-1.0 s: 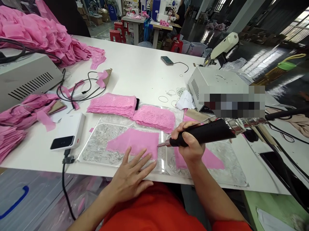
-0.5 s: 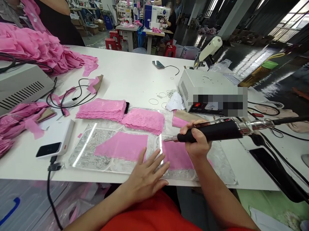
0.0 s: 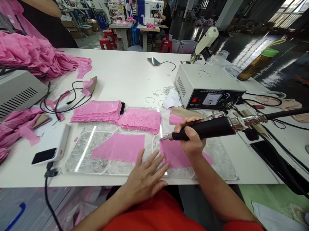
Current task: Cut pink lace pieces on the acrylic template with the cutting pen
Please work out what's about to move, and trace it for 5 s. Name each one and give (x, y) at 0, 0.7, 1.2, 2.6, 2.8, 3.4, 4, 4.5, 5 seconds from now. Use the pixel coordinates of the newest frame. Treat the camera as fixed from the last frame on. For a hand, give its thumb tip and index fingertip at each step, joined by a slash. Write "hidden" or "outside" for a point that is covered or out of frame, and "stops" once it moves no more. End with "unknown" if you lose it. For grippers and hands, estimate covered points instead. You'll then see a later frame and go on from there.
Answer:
black cutting pen: (210, 128) (208, 128) (263, 134) outside outside outside outside outside (302, 157)
left hand: (165, 179)/(169, 165) (166, 181)/(169, 166) (163, 169)/(168, 156) (168, 160)/(171, 148) (169, 160)/(172, 148) (172, 164)/(172, 148) (173, 164)/(172, 149) (168, 161)/(171, 149) (171, 163)/(171, 148)
right hand: (186, 127)/(189, 123) (184, 127)/(188, 124) (231, 126)/(235, 124) (278, 150)/(280, 145) (284, 158)/(285, 152) (274, 155)/(277, 152) (275, 155)/(278, 151) (271, 154)/(274, 152) (258, 146)/(260, 142)

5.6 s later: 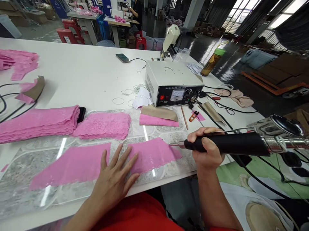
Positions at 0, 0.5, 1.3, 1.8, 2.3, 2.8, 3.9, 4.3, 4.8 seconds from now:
black cutting pen: (232, 144) (222, 138) (220, 137) (200, 133) (198, 133) (187, 134) (175, 140) (171, 141) (172, 141)
left hand: (139, 172)/(139, 155) (138, 171)/(138, 155) (139, 175)/(138, 158) (139, 176)/(137, 159) (139, 176)/(137, 159) (138, 177)/(137, 159) (136, 195)/(136, 178) (133, 194)/(134, 176) (136, 197)/(136, 177)
right hand: (202, 139)/(205, 134) (195, 134)/(198, 129) (191, 134)/(193, 129) (175, 132)/(177, 127) (172, 132)/(175, 128) (161, 135)/(163, 129) (148, 144)/(149, 138) (144, 146)/(145, 140) (143, 146)/(145, 140)

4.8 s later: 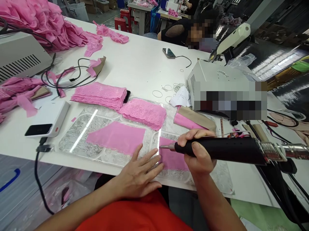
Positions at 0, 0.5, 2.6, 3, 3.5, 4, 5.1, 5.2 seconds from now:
black cutting pen: (225, 150) (231, 157) (245, 183) stops
layered pink lace panel: (118, 138) (118, 138) (118, 138) (118, 138) hidden hidden (109, 146) (108, 141)
layered pink lace panel: (174, 157) (174, 157) (163, 137) (133, 138) (121, 141) (113, 140) (106, 144) (103, 139)
left hand: (161, 184)/(164, 167) (160, 188)/(164, 170) (164, 120)/(161, 115) (119, 119)/(120, 117) (103, 127)/(100, 128) (90, 136)/(92, 136) (87, 139)/(89, 142) (86, 125)/(88, 127)
right hand: (193, 142)/(197, 138) (201, 153)/(202, 147) (197, 186)/(197, 178) (146, 161)/(144, 157) (137, 157)/(136, 158) (132, 153)/(131, 156) (137, 145)/(140, 150) (134, 129)/(139, 134)

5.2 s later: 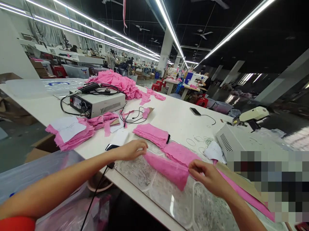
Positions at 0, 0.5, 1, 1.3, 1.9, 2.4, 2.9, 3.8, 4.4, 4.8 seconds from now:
layered pink lace panel: (167, 172) (153, 130) hidden hidden hidden hidden hidden hidden hidden hidden
layered pink lace panel: (167, 169) (153, 127) (156, 132) (153, 130) stops
sheer pink lace piece: hidden hidden hidden hidden (184, 152) (178, 162) (167, 179) stops
left hand: (147, 152)/(146, 153) (144, 123)/(145, 119) (148, 132)/(149, 131) (163, 153)/(165, 154) (171, 143)/(171, 147) (160, 153)/(159, 158) (164, 151)/(166, 150) (168, 147)/(165, 151) (172, 147)/(171, 148) (178, 153)/(174, 154)
right hand: (189, 169)/(192, 176) (168, 131)/(167, 133) (177, 138)/(173, 138) (184, 149)/(181, 150) (187, 162)/(188, 157) (190, 180)/(182, 176) (178, 157)/(175, 153) (179, 156)/(175, 155) (175, 149)/(173, 150) (190, 146)/(188, 146)

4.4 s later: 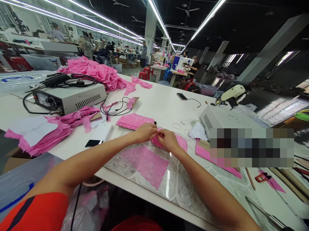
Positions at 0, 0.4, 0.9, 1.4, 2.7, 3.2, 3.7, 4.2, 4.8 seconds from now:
sheer pink lace piece: (159, 137) (168, 136) (184, 140) (203, 179) (200, 184) stops
plain pink fabric piece: hidden hidden hidden hidden hidden (223, 152) (223, 152) (216, 149) (218, 146)
brown cardboard strip: (211, 149) (211, 149) (211, 149) (211, 149) (220, 145) (224, 145) (221, 126) (187, 121) (187, 121)
left hand: (156, 134)/(156, 135) (162, 139)/(159, 140) (178, 143)/(175, 143) (182, 179)/(182, 181) (204, 147)/(204, 147) (208, 141)/(213, 138) (206, 127)/(204, 123) (197, 132)/(196, 128) (206, 141)/(206, 136)
right hand: (158, 135)/(158, 137) (172, 131)/(171, 131) (194, 131)/(195, 132) (231, 200)/(236, 212) (223, 153)/(220, 147) (225, 150)/(223, 144) (221, 153)/(214, 151) (221, 152)/(216, 151) (221, 152)/(218, 151)

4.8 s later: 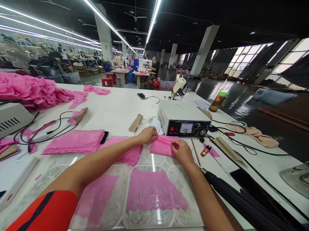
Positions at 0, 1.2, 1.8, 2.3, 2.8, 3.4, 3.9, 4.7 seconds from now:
plain pink fabric piece: (164, 142) (151, 191) (152, 192) (154, 192) (154, 191) (154, 192) (157, 190) (149, 181)
left hand: (159, 139)/(160, 134) (138, 200)/(137, 209) (135, 201)/(133, 211) (136, 208)/(135, 208) (134, 203)/(134, 211) (134, 202)/(133, 210) (137, 196)/(133, 205) (183, 194)/(182, 200)
right hand: (173, 145)/(171, 145) (173, 202)/(166, 205) (174, 209)/(167, 203) (175, 210)/(169, 204) (176, 210)/(169, 204) (176, 211)/(169, 204) (192, 200)/(187, 200) (193, 197)/(189, 196)

